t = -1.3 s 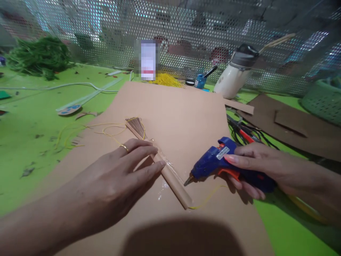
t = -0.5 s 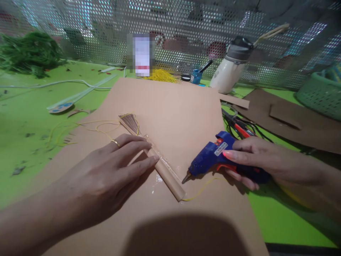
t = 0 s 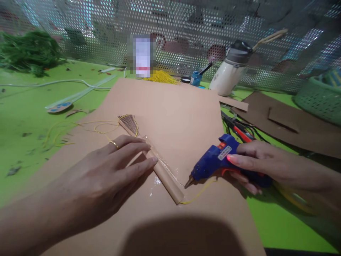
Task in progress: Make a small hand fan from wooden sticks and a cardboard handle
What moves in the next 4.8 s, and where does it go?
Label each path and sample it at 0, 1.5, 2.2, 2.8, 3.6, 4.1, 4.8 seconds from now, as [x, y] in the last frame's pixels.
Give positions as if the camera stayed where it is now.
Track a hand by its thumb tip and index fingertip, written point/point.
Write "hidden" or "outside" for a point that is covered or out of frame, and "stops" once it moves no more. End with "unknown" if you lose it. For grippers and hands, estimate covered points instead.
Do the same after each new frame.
blue hot glue gun: [227, 160] [222, 157] [230, 164] [245, 114] [253, 126] [250, 93] [188, 88]
left hand: [142, 171]/[155, 164] [144, 171]/[156, 163] [145, 170]/[156, 164] [141, 171]/[153, 167] [164, 194]/[165, 155] [162, 200]/[169, 161] [160, 202]/[169, 159]
right hand: [224, 158]/[240, 182] [218, 154]/[228, 180] [227, 161]/[230, 182] [241, 117]/[229, 134] [248, 125]/[236, 138] [245, 95]/[231, 109] [188, 96]/[188, 87]

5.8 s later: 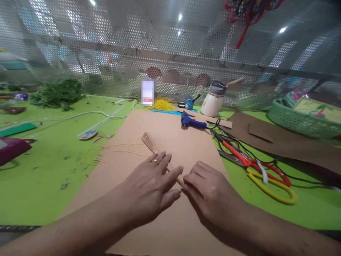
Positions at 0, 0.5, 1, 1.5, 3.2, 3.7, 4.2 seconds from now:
left hand: [179, 191]/[182, 170] [167, 175]/[168, 176] [167, 173]/[171, 170] [168, 174]/[171, 170] [167, 173]/[168, 177] stops

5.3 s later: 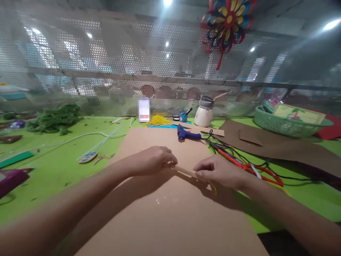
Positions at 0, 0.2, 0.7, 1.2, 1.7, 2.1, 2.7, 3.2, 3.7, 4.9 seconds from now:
stick fan with cardboard handle and yellow string: [177, 169] [175, 164] [168, 170] [171, 168] [170, 168] [170, 171] [187, 148] [199, 114] [181, 111] [172, 144]
left hand: [170, 165]/[174, 171] [170, 165]/[175, 167] [171, 173]/[175, 173] [178, 169]/[171, 182] [175, 171]/[173, 182] [175, 168]/[168, 183] [138, 153]/[138, 155] [138, 129]/[142, 134] [187, 108]/[189, 114] [171, 152]/[178, 156]
right hand: [197, 176]/[193, 181] [197, 164]/[194, 165] [188, 159]/[190, 163] [190, 160]/[189, 159] [189, 156]/[191, 162] [192, 155]/[193, 160] [212, 139]/[211, 142] [220, 127]/[221, 128] [207, 135]/[204, 135] [193, 99]/[196, 101]

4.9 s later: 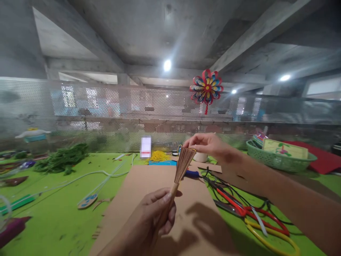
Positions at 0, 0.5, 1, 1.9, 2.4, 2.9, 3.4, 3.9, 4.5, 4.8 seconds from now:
stick fan with cardboard handle and yellow string: [175, 186] [170, 185] [169, 185] [160, 178] [163, 160] [168, 168] [176, 174] [184, 166] [188, 173] [191, 171]
left hand: [175, 194]/[180, 198] [168, 192]/[177, 196] [167, 193]/[174, 197] [160, 172]/[167, 172] [164, 155]/[171, 158] [168, 168]/[174, 164] [176, 172]/[181, 165] [163, 177]/[162, 168] [148, 137]/[153, 139] [160, 171]/[164, 175]
right hand: [189, 149]/[191, 150] [182, 159]/[180, 156] [189, 138]/[189, 141] outside [186, 196]/[180, 197] [164, 179]/[160, 173] [172, 182]/[167, 182] [183, 176]/[181, 180] [188, 182]/[187, 187] [189, 179]/[187, 183]

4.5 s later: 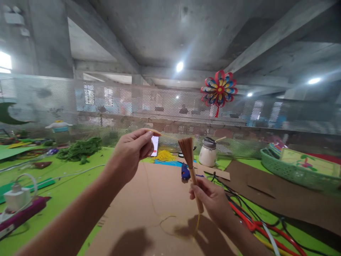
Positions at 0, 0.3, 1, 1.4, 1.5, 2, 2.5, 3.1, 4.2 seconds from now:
stick fan with cardboard handle and yellow string: [192, 175] [196, 173] [202, 164] [195, 167] [195, 165] [189, 164] [188, 163] [174, 171] [161, 157]
left hand: [155, 135]/[160, 137] [165, 170]/[168, 174] [194, 198]/[206, 217] [196, 199]/[196, 218] [194, 197]/[191, 217] [189, 203]/[191, 201] [165, 171]/[168, 167] [180, 173]/[182, 181] [163, 158]/[165, 158]
right hand: [191, 184]/[190, 189] [194, 181]/[190, 185] [201, 164]/[197, 169] [194, 170]/[186, 173] [192, 175]/[184, 176] [179, 185]/[176, 187] [181, 184]/[176, 185] [167, 189]/[167, 198] [149, 240]/outside

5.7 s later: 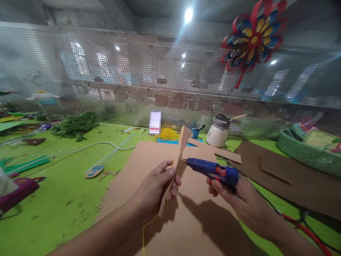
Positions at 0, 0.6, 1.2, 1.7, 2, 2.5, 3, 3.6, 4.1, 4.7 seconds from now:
blue hot glue gun: [214, 171] [214, 171] [212, 176] [214, 174] [212, 176] [210, 184] [212, 179] [210, 184] [219, 166] [197, 171]
stick fan with cardboard handle and yellow string: [175, 169] [175, 171] [175, 170] [176, 170] [175, 170] [174, 170] [174, 172] [173, 173] [174, 179] [166, 175]
left hand: [178, 169]/[178, 167] [179, 171]/[179, 169] [179, 169]/[178, 166] [180, 171]/[180, 168] [180, 171]/[179, 169] [179, 170]/[178, 169] [179, 171]/[179, 169] [178, 172]/[178, 170] [177, 178]/[178, 177] [170, 173]/[170, 171]
right hand: [211, 180]/[208, 186] [210, 179]/[210, 189] [209, 185]/[213, 198] [211, 183]/[217, 197] [209, 184]/[210, 193] [207, 193]/[206, 200] [209, 189]/[212, 202] [206, 192]/[207, 202] [216, 173]/[218, 185] [202, 178]/[198, 173]

